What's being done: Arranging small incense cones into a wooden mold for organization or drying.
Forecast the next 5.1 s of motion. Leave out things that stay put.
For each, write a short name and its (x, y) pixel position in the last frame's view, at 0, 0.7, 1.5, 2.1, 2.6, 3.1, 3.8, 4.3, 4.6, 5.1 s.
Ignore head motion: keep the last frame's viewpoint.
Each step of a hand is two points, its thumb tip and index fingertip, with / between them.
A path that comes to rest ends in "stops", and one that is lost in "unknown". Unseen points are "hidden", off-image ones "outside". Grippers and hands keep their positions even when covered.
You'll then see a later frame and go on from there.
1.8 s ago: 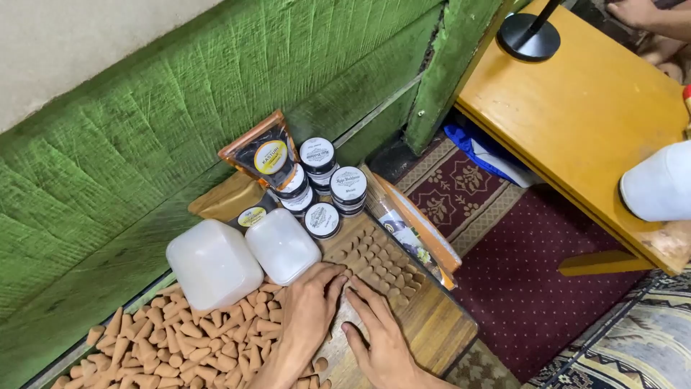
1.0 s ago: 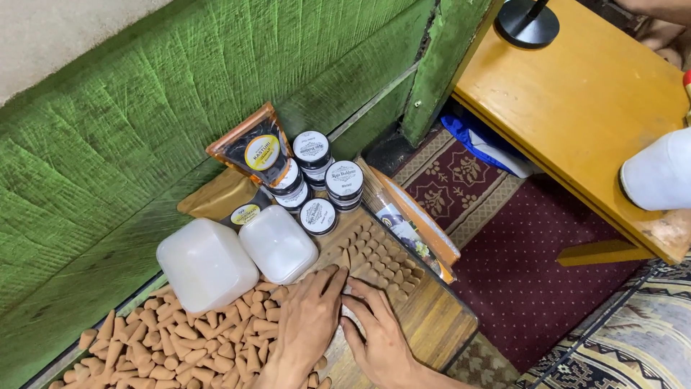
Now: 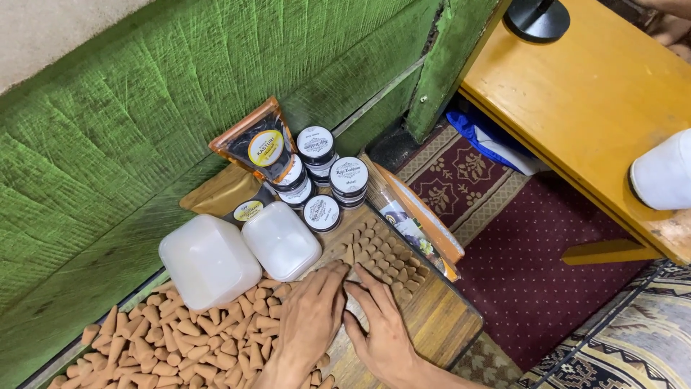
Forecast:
pile of brown incense cones: (184, 344) (184, 344) (184, 344) (184, 344) (184, 344) outside outside outside outside outside
left hand: (344, 289)/(346, 267) (339, 288)/(342, 262) (338, 291)/(342, 260) (337, 291)/(342, 262) (334, 309)/(342, 275) outside/(250, 384) outside outside outside outside
right hand: (348, 311)/(345, 285) (347, 311)/(344, 285) (347, 311)/(342, 285) (347, 312)/(342, 286) (341, 316)/(338, 293) (283, 388)/(283, 338) outside/(217, 362) outside/(182, 377) outside outside

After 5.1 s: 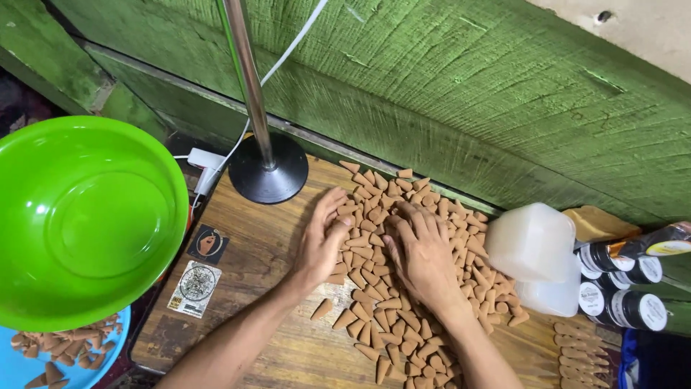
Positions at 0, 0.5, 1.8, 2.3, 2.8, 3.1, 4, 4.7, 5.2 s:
pile of brown incense cones: (402, 270) (399, 275) (403, 261) (420, 266) stops
small brown incense cone: hidden hidden (383, 188) (469, 266) (552, 364) (566, 378) (552, 373) (553, 380) (557, 380)
left hand: (349, 221)/(339, 189) (357, 234)/(345, 196) (387, 196)/(381, 189) (472, 282)/(464, 270) (549, 380)/(552, 361) (563, 388)/(563, 374) (551, 381)/(551, 371) (549, 385)/(549, 375) (553, 380)/(558, 374)
right hand: (385, 236)/(392, 222) (398, 217)/(414, 191) (414, 252)/(424, 225) (466, 293)/(472, 269) (545, 378)/(569, 368) outside/(578, 383) (554, 384)/(561, 373) outside/(562, 384) outside/(557, 384)

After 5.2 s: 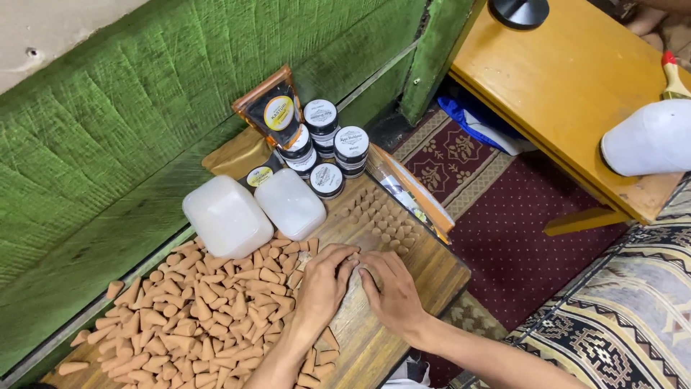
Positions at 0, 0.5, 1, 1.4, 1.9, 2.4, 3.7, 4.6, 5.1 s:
small brown incense cone: (355, 257) (355, 251) (356, 248) (355, 247) (354, 246) (353, 243) (357, 232) (357, 232) hidden
left hand: (353, 261)/(357, 248) (354, 257)/(355, 243) (353, 252)/(355, 241) (352, 253)/(353, 241) (352, 254)/(353, 243) (354, 252)/(353, 242) (353, 241)/(353, 230) (353, 246)/(352, 232) (347, 246)/(342, 223)

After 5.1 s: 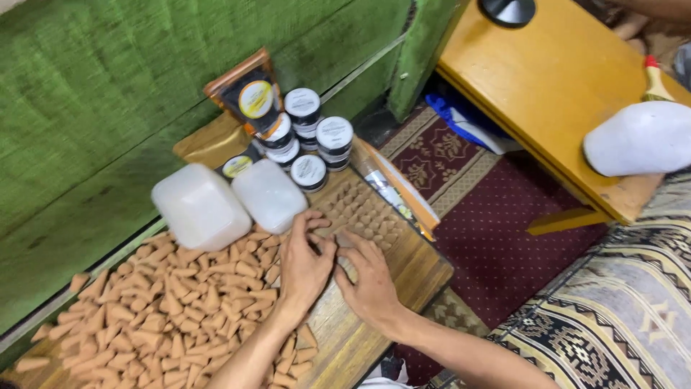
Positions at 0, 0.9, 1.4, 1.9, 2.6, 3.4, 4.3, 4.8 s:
pile of brown incense cones: (167, 313) (151, 353) (144, 365) (166, 346) (162, 350) (186, 335) (180, 332) (180, 332)
small brown incense cone: hidden hidden hidden hidden (109, 331) (78, 342) (123, 352) (307, 303)
left hand: (327, 239)/(323, 216) outside outside (102, 355)/(77, 342) (103, 344)/(109, 333) (81, 349)/(74, 341) (129, 371)/(106, 349) (305, 311)/(305, 303)
right hand: (336, 268)/(333, 254) outside/(214, 354) (133, 298)/(126, 286) (140, 287)/(151, 259) (150, 324)/(141, 313) (170, 266)/(178, 252) (130, 350)/(129, 335) (313, 310)/(304, 299)

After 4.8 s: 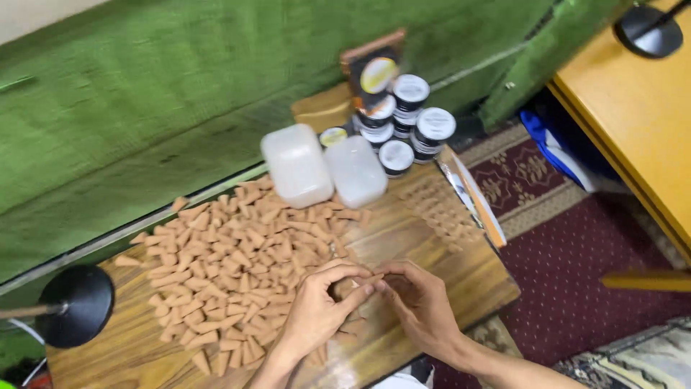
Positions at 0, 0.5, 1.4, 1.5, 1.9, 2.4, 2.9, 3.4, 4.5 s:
small brown incense cone: (375, 279) (415, 244) (416, 237) (418, 232) (417, 226) (419, 223) hidden hidden hidden
left hand: (372, 285)/(371, 278) (410, 247)/(416, 238) (406, 250)/(412, 238) (405, 248)/(411, 236) (404, 246)/(413, 230) (404, 248)/(414, 227) (399, 256)/(400, 230) (227, 270)/(220, 255) (211, 242)/(218, 230)
right hand: (380, 287)/(373, 274) (416, 273)/(419, 242) (415, 270)/(413, 246) (416, 270)/(414, 246) (416, 272)/(413, 241) (413, 272)/(409, 242) (405, 271)/(402, 255) (282, 268)/(280, 250) (211, 238)/(202, 235)

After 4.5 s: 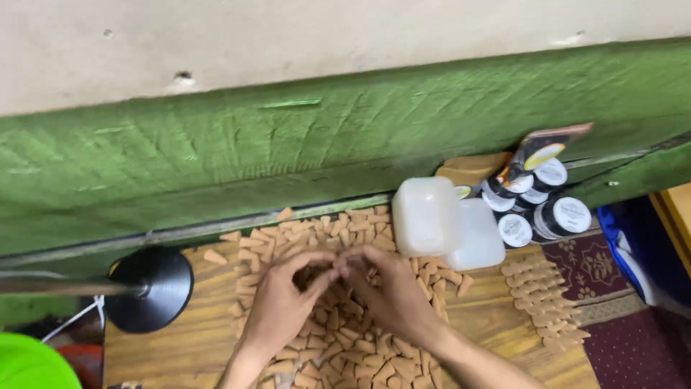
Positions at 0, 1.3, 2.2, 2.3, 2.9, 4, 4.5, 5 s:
small brown incense cone: (338, 265) (519, 339) (524, 342) (525, 341) (537, 327) (538, 327) hidden hidden
left hand: (337, 276)/(337, 260) (515, 340)/(519, 333) (507, 352)/(513, 336) (509, 352)/(512, 333) (530, 348)/(530, 320) (530, 344)/(538, 322) (528, 358)/(522, 329) (333, 262)/(330, 246)
right hand: (345, 274)/(335, 267) (517, 349)/(515, 335) (525, 366)/(525, 354) (527, 365)/(525, 351) (530, 358)/(530, 339) (528, 354)/(523, 338) (505, 353)/(506, 352) (368, 291)/(366, 275)

